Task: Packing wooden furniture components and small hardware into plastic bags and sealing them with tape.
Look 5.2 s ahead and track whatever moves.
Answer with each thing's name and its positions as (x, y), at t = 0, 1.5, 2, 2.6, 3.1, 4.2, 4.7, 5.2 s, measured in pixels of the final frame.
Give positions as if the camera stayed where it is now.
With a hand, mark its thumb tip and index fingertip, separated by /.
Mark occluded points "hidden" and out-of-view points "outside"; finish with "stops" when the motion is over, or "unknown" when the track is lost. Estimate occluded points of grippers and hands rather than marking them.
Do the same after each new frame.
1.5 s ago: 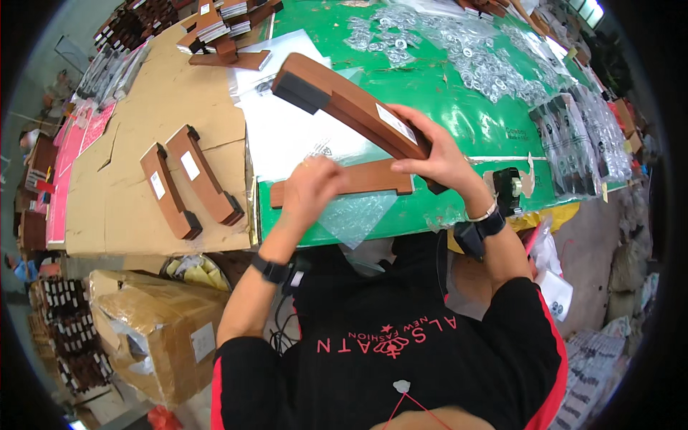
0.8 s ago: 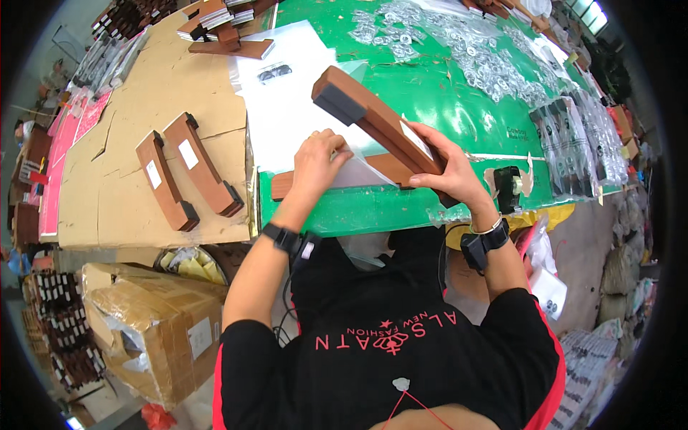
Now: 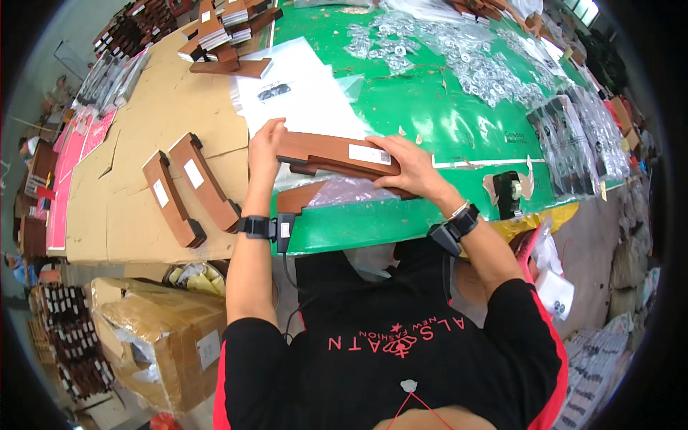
brown wooden leg with white label: (339, 155) (394, 114) (417, 105) (337, 186) (344, 183) (360, 191) stops
small bubble wrap sheet: (349, 191) (349, 191) (366, 181) (367, 211) stops
left hand: (282, 127)/(282, 120) (319, 139)/(307, 120) (344, 204)/(347, 198) (322, 226)/(324, 213) (279, 191)/(265, 179) (299, 102)/(296, 99) (308, 109)/(298, 109) (297, 162)/(303, 145)
right hand: (379, 188)/(372, 139) (405, 161)/(415, 119) (424, 156)/(436, 112) (366, 206)/(345, 165) (415, 166)/(423, 155) (419, 161)/(416, 148) (403, 146)/(398, 138) (339, 137)/(329, 141)

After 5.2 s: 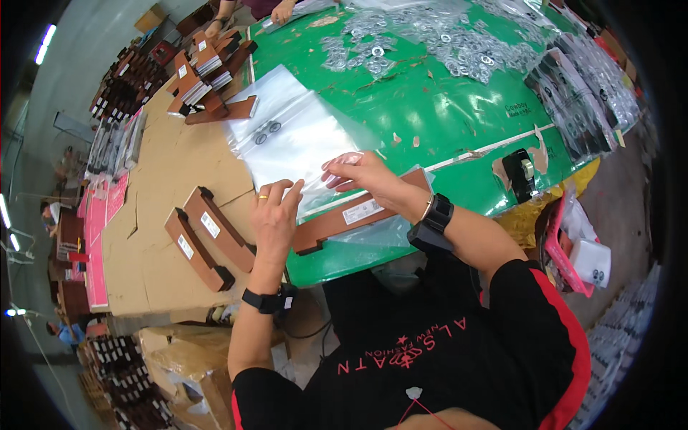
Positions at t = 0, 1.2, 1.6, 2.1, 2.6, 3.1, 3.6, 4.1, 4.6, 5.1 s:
brown wooden leg with white label: (360, 213) (358, 207) (366, 231) (379, 226) (364, 247) (347, 256) (341, 227) (351, 207) (353, 203) (347, 174)
brown wooden leg: hidden hidden (362, 229) (376, 229) (360, 275) hidden hidden hidden hidden hidden
small bubble wrap sheet: (376, 232) (376, 232) (371, 220) (368, 217) (370, 275) (369, 286) hidden hidden hidden hidden
clear plastic bag: (301, 156) (199, 239) (198, 283) (220, 234) (239, 226) (232, 231) (315, 183) (345, 196) (342, 199) (346, 187)
left hand: (297, 197)/(299, 181) (160, 303)/(159, 288) (177, 332)/(173, 317) (223, 259)/(186, 241) (297, 227)/(265, 204) (296, 223)/(294, 201) (340, 239)/(352, 204) (368, 269)/(378, 242) (395, 265)/(399, 237) (389, 252)/(390, 224)
right hand: (330, 165)/(323, 169) (380, 205)/(371, 173) (392, 226)/(382, 199) (406, 226)/(388, 196) (375, 255)/(369, 239) (356, 271)/(356, 236) (353, 238)/(347, 223) (369, 239)/(358, 218) (362, 224)/(361, 202) (378, 216)/(365, 189)

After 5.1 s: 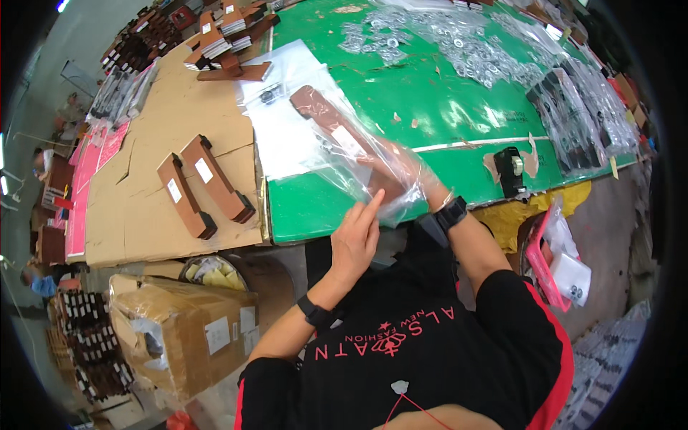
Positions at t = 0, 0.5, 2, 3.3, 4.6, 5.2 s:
brown wooden leg with white label: (346, 141) (357, 125) (377, 117) (376, 158) (352, 153) (353, 153)
clear plastic bag: (344, 150) (369, 157) (405, 63) (382, 153) (373, 167) (371, 189)
left hand: (375, 221)/(381, 191) (413, 242)/(428, 212) (347, 37)/(351, 53) (306, 187)/(305, 164) (289, 218)/(310, 209) (275, 226)/(290, 216)
right hand: (369, 188)/(361, 159) (398, 175)/(412, 138) (462, 165)/(490, 49) (433, 111)/(429, 105) (407, 172)/(373, 126) (395, 63)/(404, 61)

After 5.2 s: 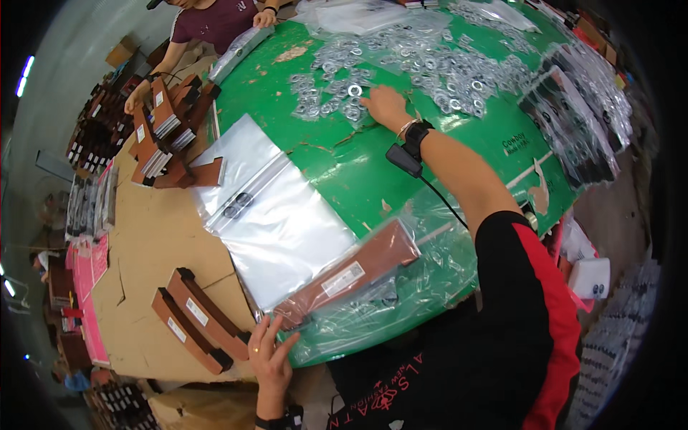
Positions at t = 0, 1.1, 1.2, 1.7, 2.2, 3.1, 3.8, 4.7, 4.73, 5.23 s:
clear plastic bag: (371, 282) (392, 246) (399, 244) (376, 258) (377, 256) (381, 251) (374, 261) (380, 254) (380, 255) (380, 263)
small packet of metal washers: (363, 105) (494, 202) (484, 214) (435, 256) (381, 294) stops
left hand: (284, 349)/(295, 336) (459, 214)/(460, 210) (463, 218)/(465, 212) (462, 226)/(464, 218) (404, 297)/(418, 288) (387, 289)/(388, 279) (406, 241)/(407, 232) (415, 232)/(410, 224) (414, 231)/(410, 223) (388, 211)/(390, 200)
right hand: (359, 106)/(370, 99) (485, 191)/(481, 184) (471, 203)/(463, 196) (433, 239)/(418, 228) (486, 218)/(461, 209) (487, 228)/(487, 226) (414, 246)/(409, 223) (425, 199)/(433, 190) (425, 200)/(432, 190) (419, 217)/(422, 210)

